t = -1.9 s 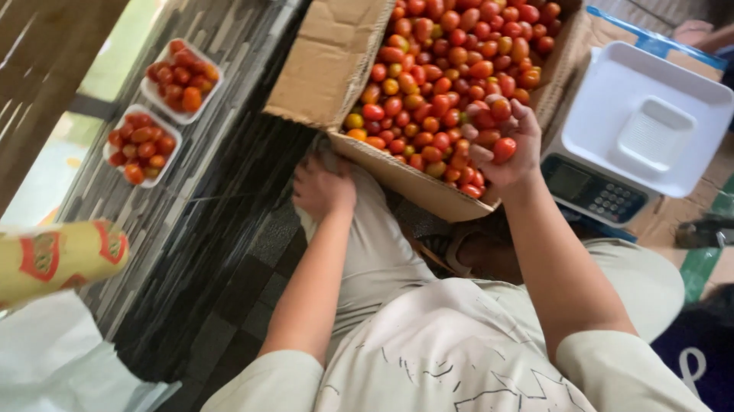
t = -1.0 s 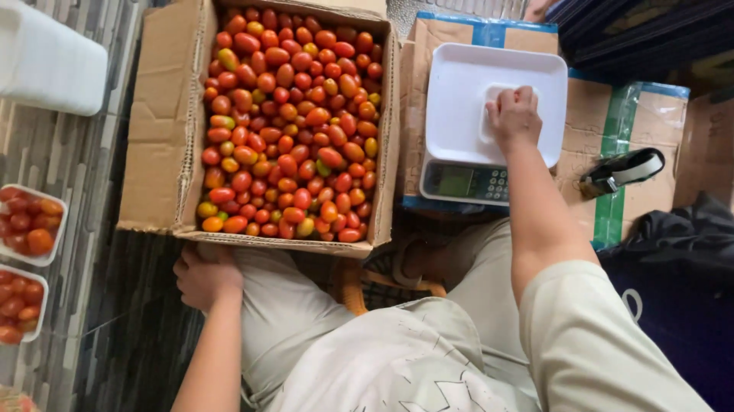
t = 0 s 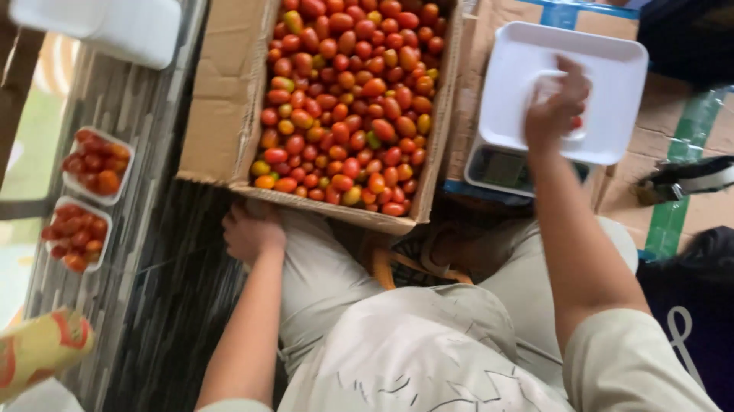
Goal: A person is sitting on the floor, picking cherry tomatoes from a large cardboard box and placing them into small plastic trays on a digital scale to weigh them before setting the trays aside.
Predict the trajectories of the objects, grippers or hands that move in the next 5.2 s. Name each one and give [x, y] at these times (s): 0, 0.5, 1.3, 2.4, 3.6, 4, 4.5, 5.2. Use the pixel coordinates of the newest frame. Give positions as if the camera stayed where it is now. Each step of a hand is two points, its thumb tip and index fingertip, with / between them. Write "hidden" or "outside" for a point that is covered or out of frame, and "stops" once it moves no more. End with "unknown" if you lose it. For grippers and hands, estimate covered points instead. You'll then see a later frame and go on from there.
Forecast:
handful of cherry tomatoes: hidden hidden hidden [430, 137] [548, 114] stops
right hand: [549, 88]/[552, 64] [312, 196]/[318, 176] [337, 197]/[341, 180] [430, 107]/[429, 112] [583, 92]/[574, 89] [606, 130]/[602, 110] [574, 103]/[580, 90] [446, 93]/[425, 76]

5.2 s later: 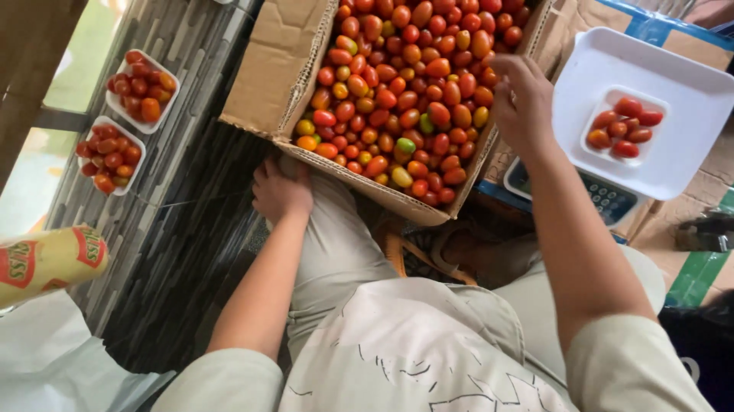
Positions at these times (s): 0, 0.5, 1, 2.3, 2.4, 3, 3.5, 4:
handful of cherry tomatoes: hidden [447, 90] [523, 90] [615, 111] [626, 116] stops
right hand: [513, 81]/[497, 58] [427, 93]/[445, 92] [540, 51]/[540, 70] [646, 107]/[642, 96] [671, 110]/[664, 96] [668, 151]/[688, 129] [662, 159]/[677, 143] outside

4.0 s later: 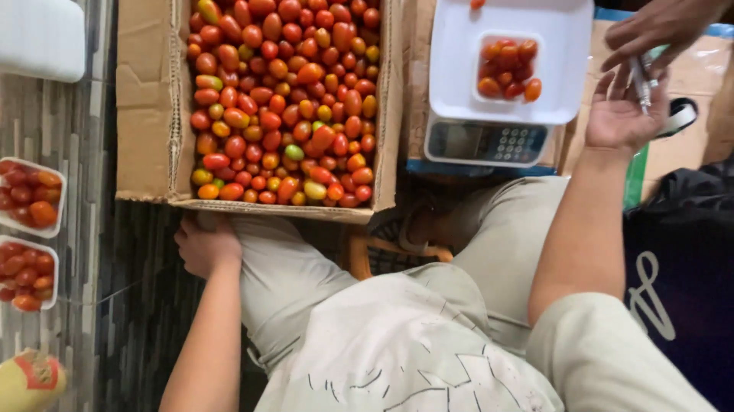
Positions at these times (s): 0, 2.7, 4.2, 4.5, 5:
green-handled screwdriver: [640, 82] hidden [67, 335] stops
orange-red cherry tomato: [477, 3] [527, 66] [534, 57] stops
right hand: [658, 83]/[651, 72] [524, 76]/[532, 70] [565, 58]/[554, 38] [551, 90]/[554, 82] [550, 82]/[557, 68]

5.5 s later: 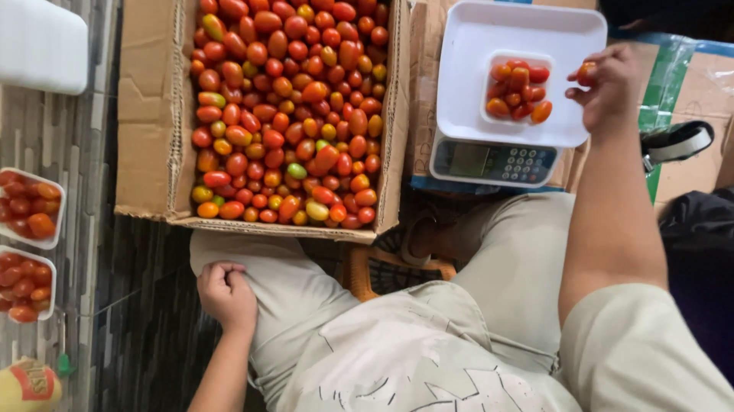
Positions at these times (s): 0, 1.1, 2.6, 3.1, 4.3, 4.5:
red cherry tomato: hidden hidden [551, 91] [537, 84] stops
left hand: [231, 280]/[242, 273] [439, 207]/[447, 209] [268, 291]/[279, 285] [250, 267]/[251, 267] [243, 267]/[246, 265] [242, 267]/[247, 265]
right hand: [580, 81]/[592, 64] [453, 218]/[448, 201] [539, 96]/[559, 78] [482, 91]/[486, 84] [544, 111]/[549, 102] [544, 104]/[551, 99]

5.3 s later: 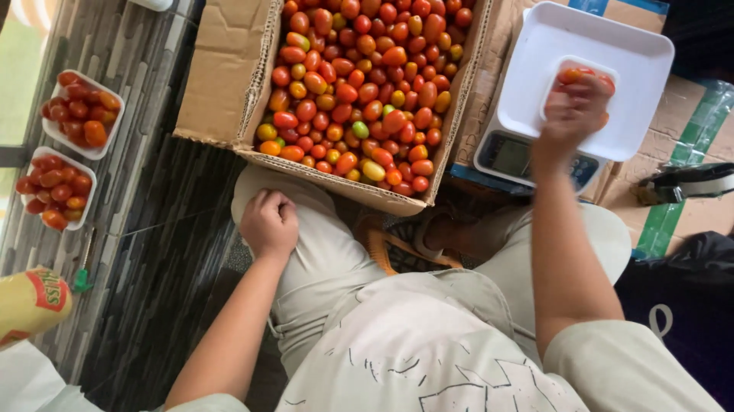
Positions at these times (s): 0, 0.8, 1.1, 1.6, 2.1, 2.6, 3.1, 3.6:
right hand: [565, 98]/[578, 82] [346, 99]/[346, 92] [426, 96]/[423, 71] [570, 117]/[582, 105] [561, 105]/[574, 96] [603, 109]/[616, 100] [627, 138]/[636, 129] [587, 120]/[597, 104]

